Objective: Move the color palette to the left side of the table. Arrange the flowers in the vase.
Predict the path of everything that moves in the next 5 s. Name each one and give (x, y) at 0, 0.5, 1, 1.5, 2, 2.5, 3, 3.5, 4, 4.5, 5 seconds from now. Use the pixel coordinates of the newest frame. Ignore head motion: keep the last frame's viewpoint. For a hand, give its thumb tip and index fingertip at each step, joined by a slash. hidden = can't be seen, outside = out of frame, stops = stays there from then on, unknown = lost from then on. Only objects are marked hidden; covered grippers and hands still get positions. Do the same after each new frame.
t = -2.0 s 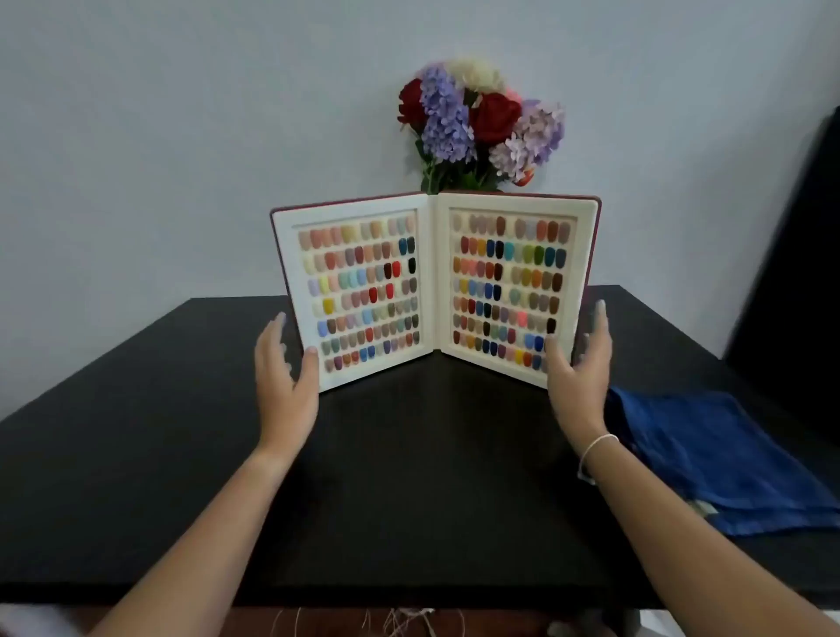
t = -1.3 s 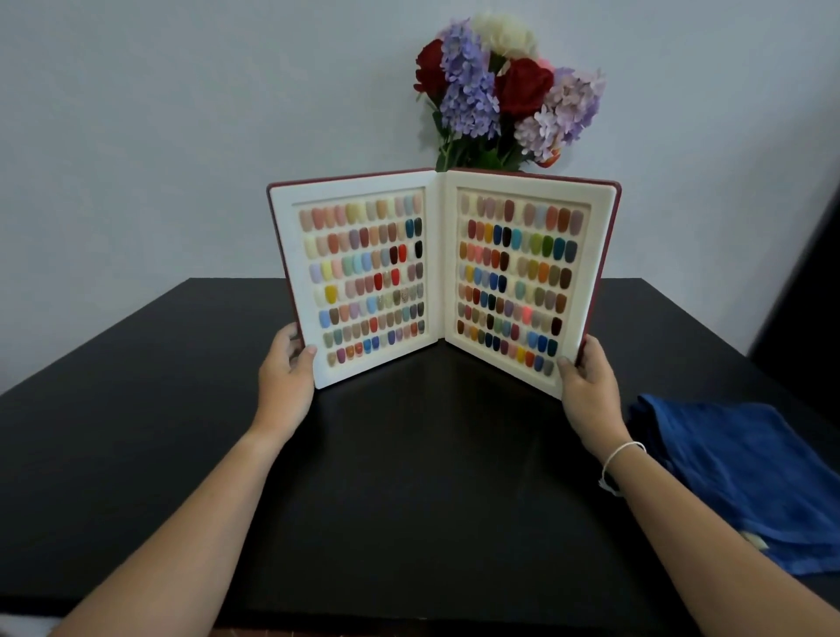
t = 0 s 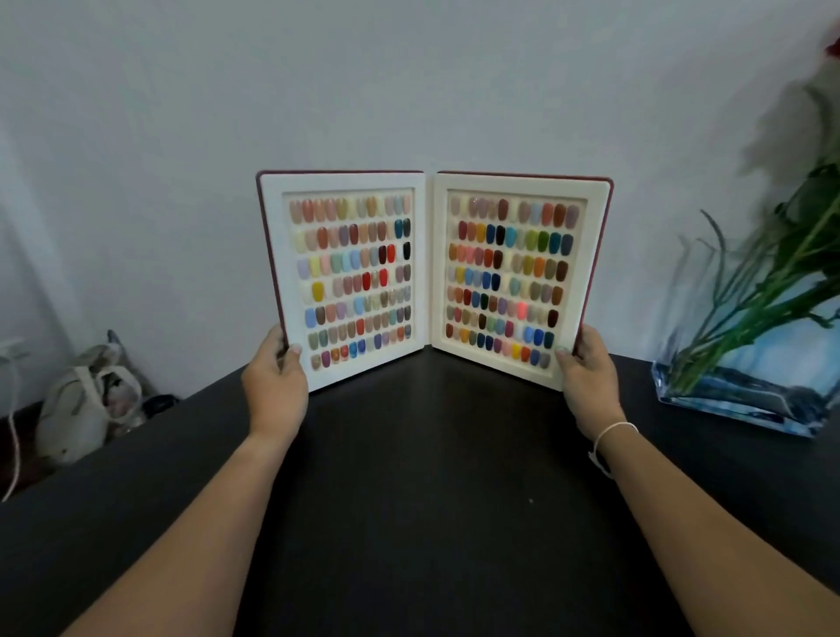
left hand: (296, 345)/(300, 318) (315, 339)/(312, 317) (310, 339)/(303, 315) (308, 338)/(300, 315) (308, 339)/(301, 315) (305, 340)/(298, 318) (304, 340)/(300, 319) (300, 358)/(276, 319) (414, 394)/(397, 340) (780, 319)/(780, 256) outside
right hand: (556, 346)/(559, 322) (563, 334)/(569, 309) (565, 342)/(573, 322) (568, 347)/(577, 326) (566, 346)/(573, 324) (561, 342)/(562, 323) (561, 343)/(564, 322) (577, 359)/(587, 331) (728, 420)/(737, 380) outside outside

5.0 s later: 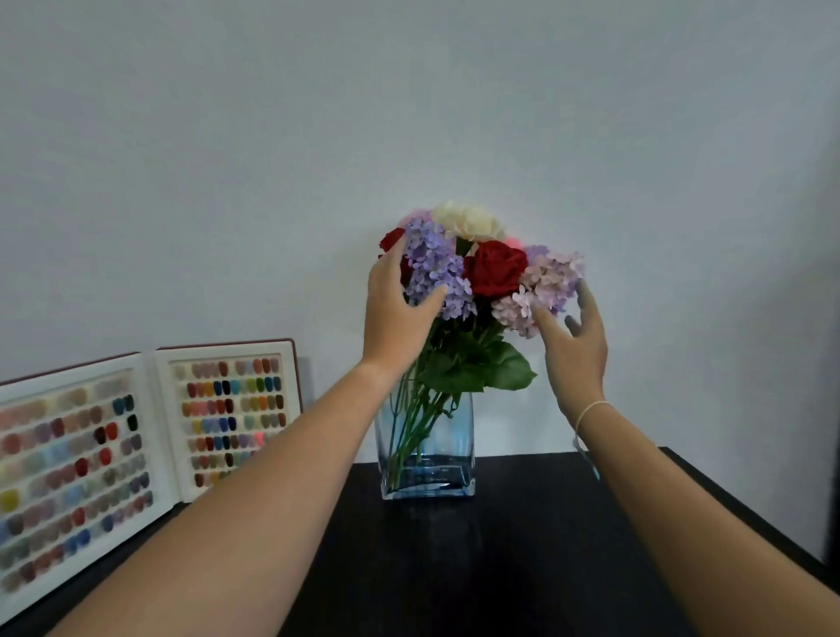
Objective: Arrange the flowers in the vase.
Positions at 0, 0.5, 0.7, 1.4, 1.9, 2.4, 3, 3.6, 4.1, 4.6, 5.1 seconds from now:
purple lilac stem: (437, 267) (427, 264) (418, 262) (338, 288) (328, 312) (339, 311) stops
pale pink lilac stem: (541, 289) (513, 275) (494, 269) (451, 253) (502, 273) (518, 285) (518, 285) (518, 285) (500, 278) stops
red rose: (392, 243) (392, 243) (392, 243) (392, 243) (392, 243) (392, 243) (392, 243) (392, 243) (284, 300) (284, 326) (284, 326)
left hand: (445, 282)/(405, 233) (408, 247)/(401, 235) (416, 244)/(394, 208) (316, 262)/(312, 252) (311, 297)/(301, 285) (334, 304)/(291, 272) (320, 365)/(307, 354) (352, 360)/(345, 355) (344, 352)/(340, 350) (392, 347)/(391, 347) (420, 229)/(377, 195)
right hand: (537, 301)/(580, 276) (501, 276)/(512, 263) (489, 274)/(496, 256) (457, 245)/(456, 227) (503, 272)/(504, 257) (538, 306)/(557, 281) (488, 352)/(490, 338) (464, 339)/(474, 329) (463, 328)/(475, 325) (464, 337)/(475, 334) (462, 345)/(470, 329)

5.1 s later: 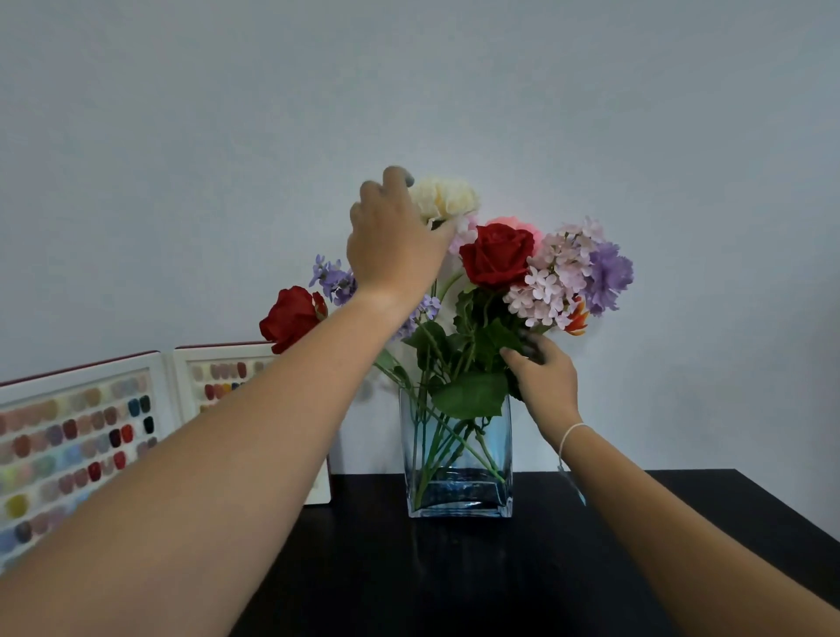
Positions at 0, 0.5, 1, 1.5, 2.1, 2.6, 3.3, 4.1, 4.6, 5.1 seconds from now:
pale pink lilac stem: (555, 276) (555, 276) (555, 276) (555, 276) (555, 276) (555, 276) (564, 271) (583, 276) (553, 269) (555, 274)
cream white carnation: (444, 198) (438, 204) (421, 200) (357, 192) (326, 241) (312, 264) stops
red rose: (496, 255) (496, 255) (496, 255) (496, 255) (496, 255) (496, 255) (508, 252) (392, 242) (394, 277) (388, 270)
left hand: (456, 215)/(408, 177) (452, 229)/(412, 247) (433, 216)/(420, 246) (374, 222)/(376, 230) (350, 266)/(319, 289) (474, 277)/(469, 295) (494, 288)/(488, 310) (402, 278)/(400, 296) (407, 313)/(390, 335) (425, 313)/(420, 326)
right hand: (501, 348)/(509, 330) (502, 357)/(508, 336) (509, 357)/(510, 333) (513, 364)/(509, 338) (515, 356)/(506, 330) (525, 336)/(517, 322) (528, 315)/(529, 328) (542, 324)/(536, 326) (515, 332)/(513, 329) (509, 330)/(507, 329)

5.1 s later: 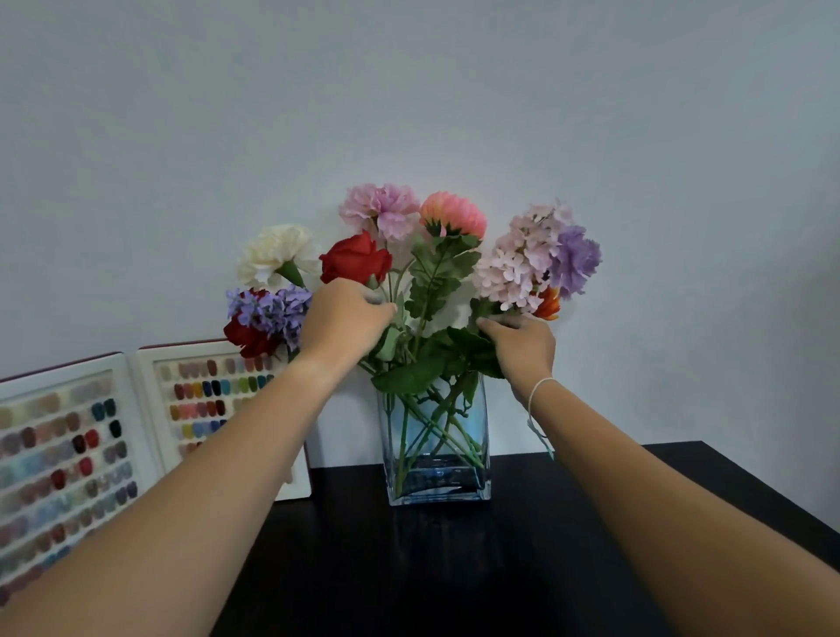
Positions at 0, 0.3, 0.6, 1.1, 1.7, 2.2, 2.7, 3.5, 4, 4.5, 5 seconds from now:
rectangular glass vase: (436, 441) (436, 441) (436, 441) (436, 441) (436, 441) (436, 441) (436, 441) (436, 440) (435, 454) (434, 459) (439, 446)
pale pink lilac stem: (522, 257) (455, 243) (462, 240) (540, 247) stops
red rose: (356, 259) (383, 266) stops
left hand: (395, 301)/(391, 314) (391, 312)/(395, 301) (394, 369)/(398, 343) (401, 397)/(401, 373) (380, 352)/(378, 344) (360, 384)/(357, 364) (369, 484)/(366, 466) (374, 471)/(387, 465) (386, 502)/(398, 488) (388, 518)/(400, 498) (452, 620)/(459, 579)
right hand: (481, 315)/(479, 314) (457, 308)/(454, 307) (458, 307)/(457, 303) (507, 362)/(501, 347) (528, 357)/(514, 352) (538, 392)/(539, 368) (507, 479)/(506, 448) (493, 491)/(491, 453) (502, 495)/(492, 454) (505, 510)/(501, 467) (588, 587)/(554, 527)

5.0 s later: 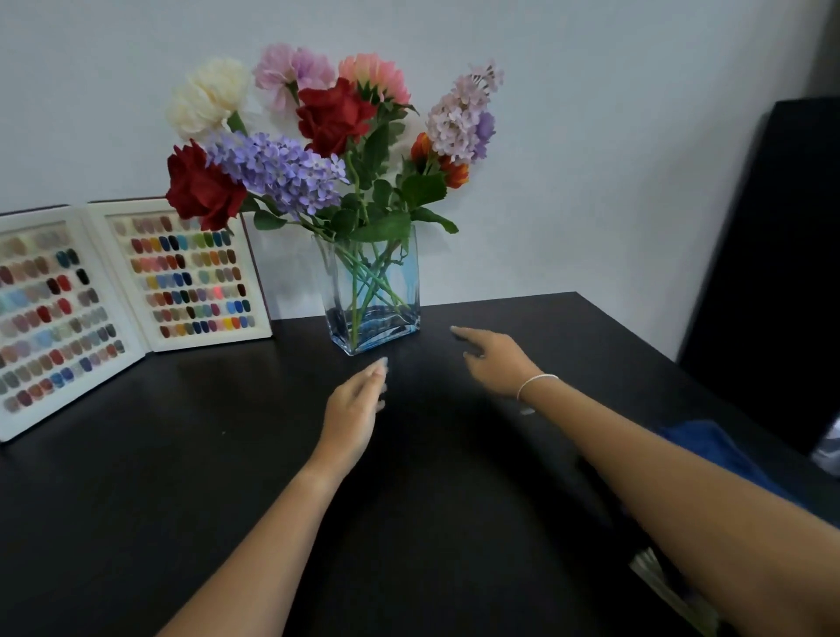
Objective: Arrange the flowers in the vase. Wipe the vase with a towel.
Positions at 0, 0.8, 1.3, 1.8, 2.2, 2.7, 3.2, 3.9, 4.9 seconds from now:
rectangular glass vase: (371, 289) (371, 289) (371, 289) (371, 289) (371, 289) (371, 289) (358, 278) (361, 288) (340, 290)
blue towel: (715, 450) (698, 512) (598, 447) (449, 382) (402, 336) (388, 318) (384, 321) (381, 321) (390, 304)
left hand: (378, 368)/(385, 355) (617, 443)/(606, 417) (534, 391)/(541, 383) (399, 342)/(401, 319) (360, 306)/(360, 283) (357, 294)/(347, 270) (335, 298)/(334, 276) (332, 298)/(323, 273) (330, 303)/(327, 276)
right hand: (467, 354)/(450, 326) (666, 440)/(658, 427) (599, 370)/(592, 368) (465, 320)/(453, 314) (421, 281)/(423, 274) (411, 260)/(408, 260) (406, 268)/(410, 264) (398, 286)/(409, 261) (361, 296)/(341, 263)

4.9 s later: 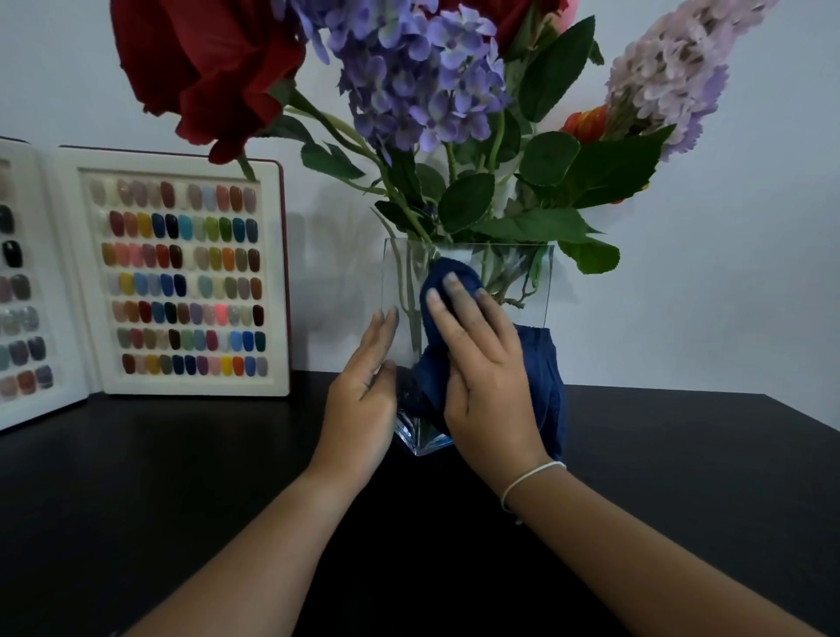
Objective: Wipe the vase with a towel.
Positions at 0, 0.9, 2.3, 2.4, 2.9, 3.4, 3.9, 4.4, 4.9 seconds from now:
rectangular glass vase: (417, 335) (461, 342) (462, 338) (462, 338) (463, 334) (464, 337) stops
blue towel: (532, 374) (510, 365) (546, 413) (547, 413) (551, 416) (561, 420) (612, 422) (644, 420) (661, 427)
left hand: (396, 354)/(405, 304) (394, 358)/(400, 305) (391, 362)/(398, 307) (395, 362)/(397, 307) (398, 360)/(392, 308) (413, 360)/(393, 309) (428, 371)/(394, 306) (431, 373)/(395, 309) (434, 375)/(396, 307)
right hand: (460, 350)/(435, 283) (534, 332)/(528, 271) (482, 460)/(412, 451) (486, 461)/(415, 450) (452, 474)/(422, 441) (459, 466)/(425, 452) (500, 446)/(467, 437) (533, 438)/(500, 427) (538, 427)/(516, 415)

